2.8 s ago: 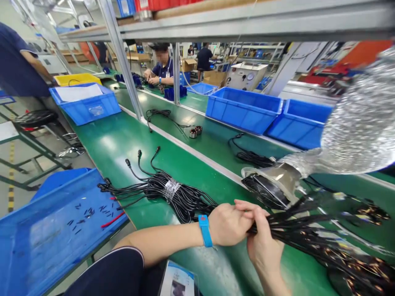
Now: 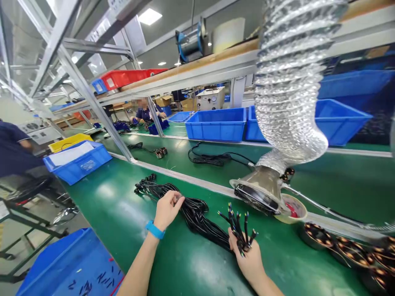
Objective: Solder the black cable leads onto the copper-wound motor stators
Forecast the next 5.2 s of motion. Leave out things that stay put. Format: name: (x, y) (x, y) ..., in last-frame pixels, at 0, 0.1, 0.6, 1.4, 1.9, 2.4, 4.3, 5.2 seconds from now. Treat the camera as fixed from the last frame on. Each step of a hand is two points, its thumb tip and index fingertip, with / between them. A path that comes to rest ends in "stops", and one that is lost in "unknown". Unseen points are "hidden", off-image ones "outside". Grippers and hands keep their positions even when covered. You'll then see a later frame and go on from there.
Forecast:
left hand: (182, 197)/(181, 197) (180, 196)/(179, 200) (177, 198)/(175, 206) (166, 222)/(162, 218) (172, 221)/(166, 209) (173, 215)/(170, 207) (173, 197)/(166, 186) (173, 196)/(166, 185)

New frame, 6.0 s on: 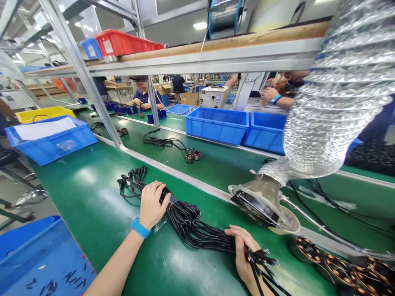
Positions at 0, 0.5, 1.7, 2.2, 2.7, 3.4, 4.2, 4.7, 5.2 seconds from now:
bundle of black cables: (184, 220) (184, 221) (152, 258) outside (148, 259) (159, 238) (133, 280) (164, 257) (166, 266)
clear plastic wrap strip: (171, 203) (171, 205) (160, 211) hidden hidden (156, 201) (162, 210) (160, 219) (153, 217)
left hand: (169, 193)/(168, 186) (168, 192)/(168, 187) (124, 218)/(131, 214) unknown
right hand: (237, 235)/(228, 232) (236, 237)/(229, 235) (229, 245)/(218, 276) outside (129, 244)/(151, 267) (170, 178)/(170, 207) (189, 239)/(186, 271) unknown

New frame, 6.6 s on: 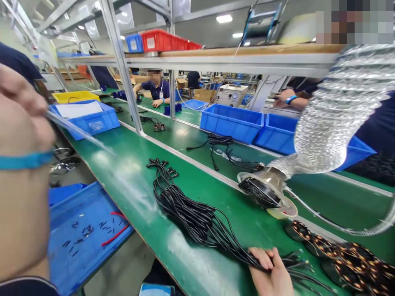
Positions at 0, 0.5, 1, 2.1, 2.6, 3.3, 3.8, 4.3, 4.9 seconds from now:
bundle of black cables: (196, 220) (191, 223) (186, 226) (184, 224) (181, 222) (176, 213) (161, 190) (164, 193) (167, 197)
clear plastic wrap strip: hidden (94, 188) (92, 231) stops

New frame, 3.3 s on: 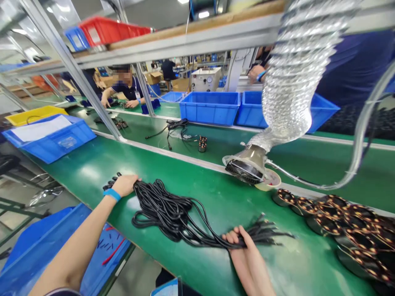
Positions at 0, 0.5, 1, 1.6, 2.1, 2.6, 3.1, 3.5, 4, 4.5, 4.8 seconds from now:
bundle of black cables: (170, 212) (151, 193) (153, 196) (156, 199) (156, 191) (154, 185) (161, 183) (163, 183) (158, 182) (157, 185) (154, 188)
left hand: (140, 181)/(136, 184) (128, 167)/(125, 170) (127, 192)/(143, 168) (141, 197)/(151, 182) (143, 184)/(146, 177) (144, 171)/(149, 165) (163, 168)/(167, 162) (163, 172)/(165, 163) (161, 172)/(165, 164) (160, 177)/(163, 169) (153, 182)/(159, 173)
right hand: (239, 227)/(238, 233) (195, 213)/(195, 213) (198, 211)/(194, 213) (202, 214)/(198, 219) (182, 224)/(186, 201) (166, 197)/(180, 170) (192, 212)/(195, 194) (179, 192)/(188, 172) (182, 178)/(180, 162) (179, 179)/(178, 166) (174, 184)/(174, 173)

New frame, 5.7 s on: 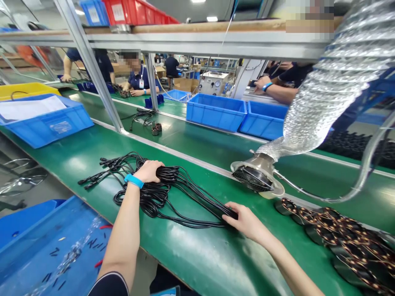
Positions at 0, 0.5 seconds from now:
right hand: (224, 213)/(222, 210) (208, 201)/(209, 190)

